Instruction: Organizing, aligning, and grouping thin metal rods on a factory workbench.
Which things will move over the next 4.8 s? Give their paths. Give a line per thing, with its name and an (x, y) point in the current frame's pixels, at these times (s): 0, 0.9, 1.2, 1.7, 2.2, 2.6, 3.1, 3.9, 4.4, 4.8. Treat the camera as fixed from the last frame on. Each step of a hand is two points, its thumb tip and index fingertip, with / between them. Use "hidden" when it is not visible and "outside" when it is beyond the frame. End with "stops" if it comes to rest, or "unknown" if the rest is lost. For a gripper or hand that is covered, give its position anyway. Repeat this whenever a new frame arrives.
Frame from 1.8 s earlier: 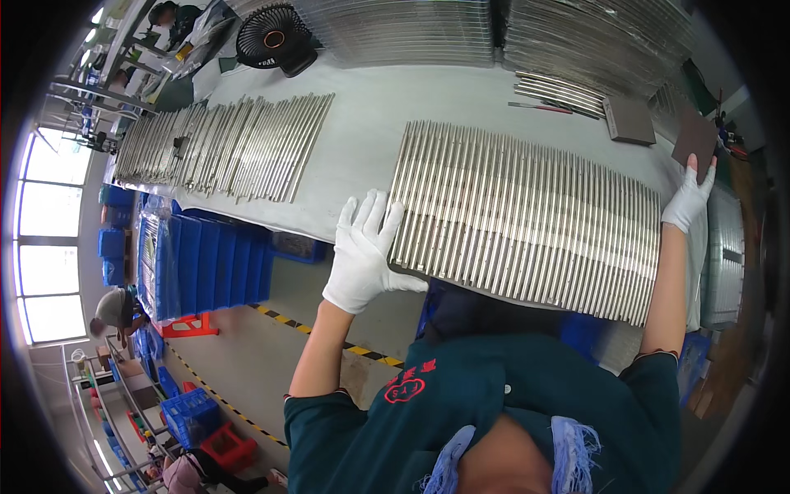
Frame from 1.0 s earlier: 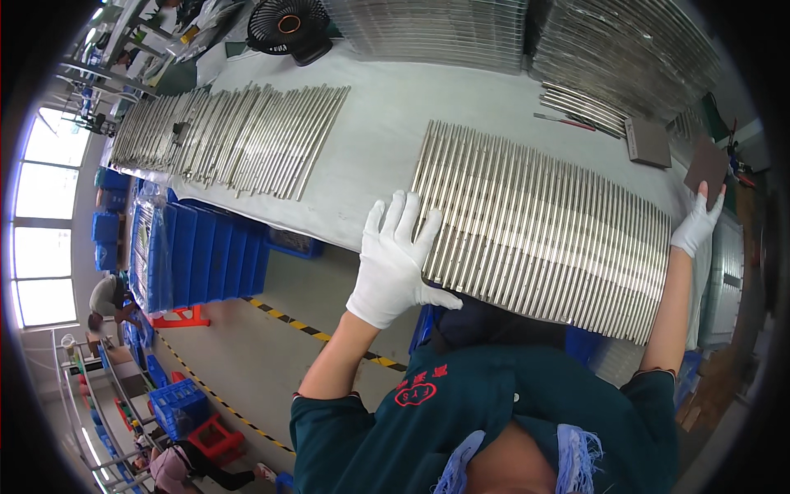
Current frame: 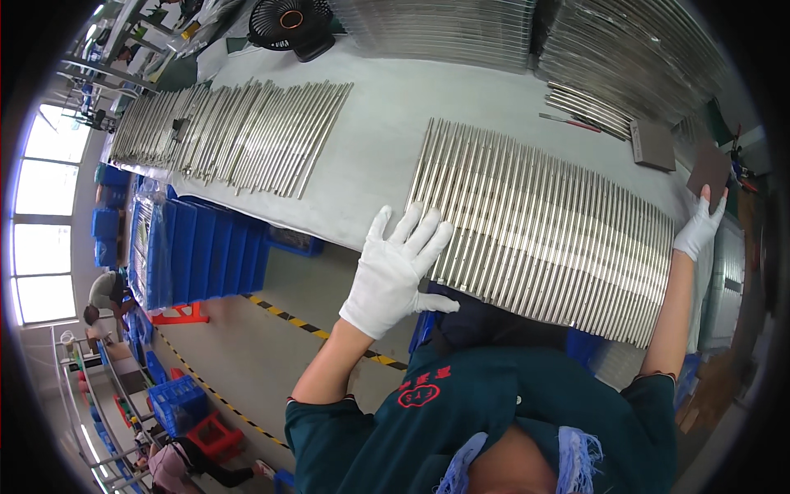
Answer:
row of thin metal rods: (548, 228) (548, 230) (554, 231) (558, 237) (558, 236) (556, 239) (551, 239) (554, 239) (560, 244) (554, 238)
left hand: (450, 305)/(444, 221) (446, 319)/(441, 235) (426, 298)/(400, 218) (458, 314)/(465, 236) (455, 315)/(453, 233) (457, 317)/(459, 236) (501, 337)/(524, 263) (479, 320)/(483, 240) (473, 314)/(476, 242) (518, 341)/(550, 272)

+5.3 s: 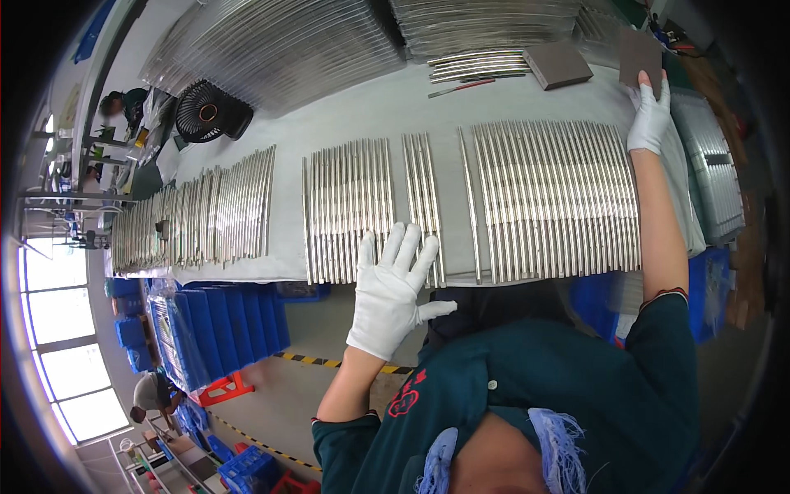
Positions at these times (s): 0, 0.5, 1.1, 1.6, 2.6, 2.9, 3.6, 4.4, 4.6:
row of thin metal rods: (506, 204) (498, 204) (501, 202) (483, 198) (473, 199) (457, 201) (492, 204) (501, 196) (461, 205)
left hand: (447, 307)/(432, 238) (498, 314)/(498, 243) (497, 310)/(499, 236) (500, 311)/(507, 239) (492, 309)/(497, 239) (540, 310)/(562, 237) (505, 308)/(523, 246) (521, 311)/(540, 248) (550, 309)/(576, 244)

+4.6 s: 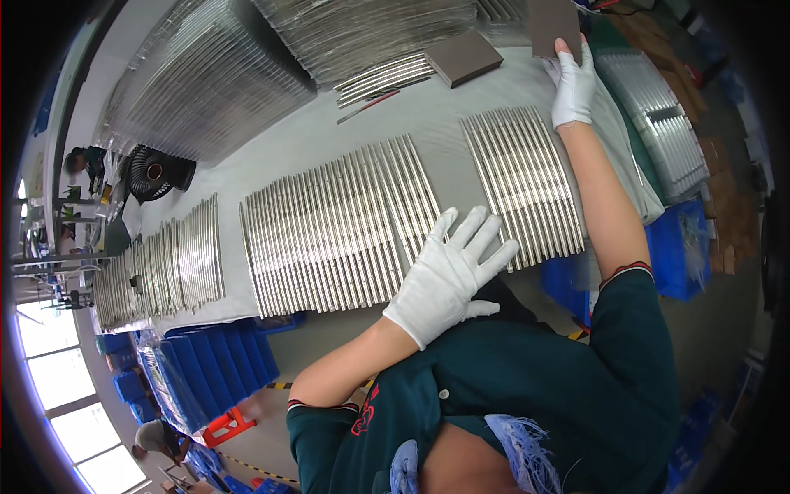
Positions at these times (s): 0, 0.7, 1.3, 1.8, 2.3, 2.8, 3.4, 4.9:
brown sanding block: (554, 27) (555, 30) (552, 32) (554, 28) (534, 26) (447, 131) (445, 173) (528, 31)
left hand: (494, 307)/(508, 239) (491, 308)/(505, 242) (519, 301)/(543, 235) (475, 300)/(474, 235) (446, 285)/(455, 234) (470, 291)/(461, 248) (478, 293)/(464, 249) (467, 287)/(455, 232)
right hand: (558, 41)/(576, 37) (558, 41)/(577, 37) (554, 41)/(574, 36) (557, 39)/(576, 35) (533, 42)/(558, 20) (471, 146)/(446, 100) (473, 182)/(435, 145) (532, 47)/(552, 18)

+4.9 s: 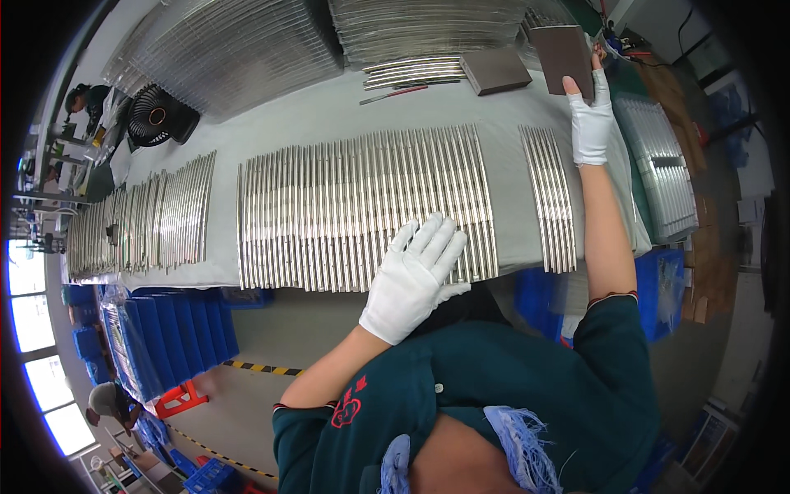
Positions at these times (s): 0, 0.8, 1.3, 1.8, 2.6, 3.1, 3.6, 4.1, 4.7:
brown sanding block: (563, 61) (537, 67) (457, 166) (537, 47) (594, 61) (588, 64) (583, 65) (578, 63) (568, 63)
row of thin metal rods: (385, 207) (390, 206) (385, 207) (385, 206) (391, 206) (398, 202) (403, 203) (395, 207) (396, 209)
left hand: (459, 288)/(458, 232) (444, 288)/(454, 243) (453, 290)/(452, 249) (458, 295)/(453, 248) (500, 307)/(517, 236) (543, 308)/(564, 229) (518, 314)/(536, 240) (529, 305)/(550, 244) (532, 293)/(543, 230)
right hand: (563, 76)/(588, 55) (546, 87)/(568, 52) (485, 175)/(450, 134) (552, 70)/(565, 28) (597, 75)/(597, 67) (596, 75)/(590, 68) (594, 78)/(585, 70) (587, 78)/(578, 72) (577, 76)/(570, 69)

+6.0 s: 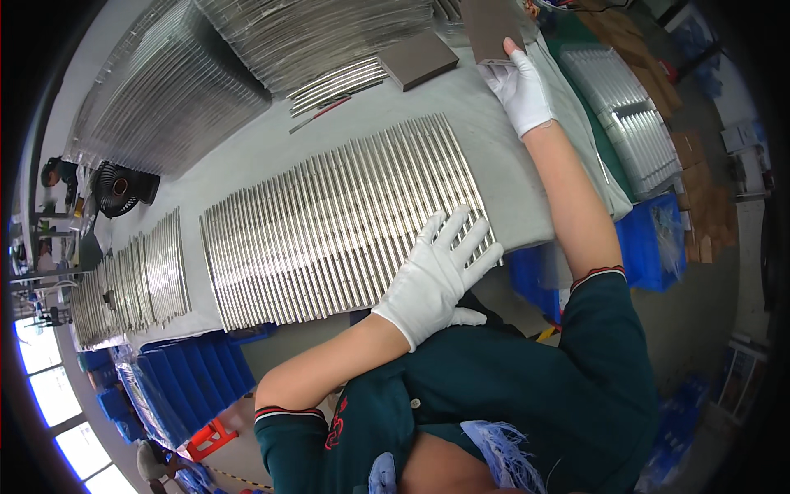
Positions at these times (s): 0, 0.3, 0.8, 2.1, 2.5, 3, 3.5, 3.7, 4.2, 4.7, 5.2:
brown sanding block: (492, 30) (499, 28) (505, 23) (522, 24) (523, 25) (525, 25) (530, 27) (527, 24) (519, 25) (512, 25) (509, 28)
row of thin metal rods: (346, 230) (335, 232) (336, 232) (356, 229) (332, 236) (337, 234) (343, 231) (344, 229) (329, 222) (330, 228) (317, 233)
left hand: (481, 318)/(494, 242) (535, 325)/(566, 254) (444, 320)/(444, 243) (457, 313)/(464, 244) (369, 316)/(331, 245) unknown
right hand: (505, 42)/(496, 36) (510, 41)/(501, 39) (519, 40)/(508, 36) (537, 41)/(526, 37) (537, 43)/(529, 39) (540, 42)/(527, 36) (543, 44)/(534, 38) (538, 39)/(536, 33) (524, 40)/(535, 33) (522, 41)/(532, 30) (513, 41)/(530, 24)

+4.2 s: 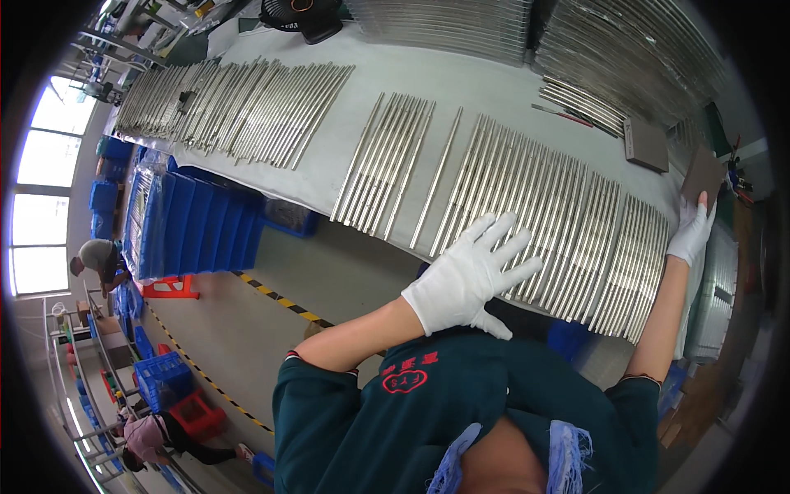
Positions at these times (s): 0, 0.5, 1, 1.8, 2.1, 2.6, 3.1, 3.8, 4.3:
brown sanding block: (704, 178) (699, 173) (699, 176) (669, 154) (706, 178) (706, 181) (705, 179) stops
row of thin metal rods: (518, 204) (519, 211) (520, 208) (524, 219) (542, 224) stops
left hand: (501, 330)/(530, 250) (416, 257)/(392, 175) (446, 266)/(437, 176) (327, 124)/(395, 111) (475, 220)/(459, 147) (432, 215)/(415, 151) (476, 242)/(468, 168) (503, 254)/(497, 173) (487, 251)/(485, 179)
right hand: (701, 192)/(706, 190) (699, 191)/(706, 187) (697, 188)/(711, 185) (666, 173)/(691, 159) (703, 192)/(718, 191) (706, 196)/(711, 196) (704, 192)/(712, 192) stops

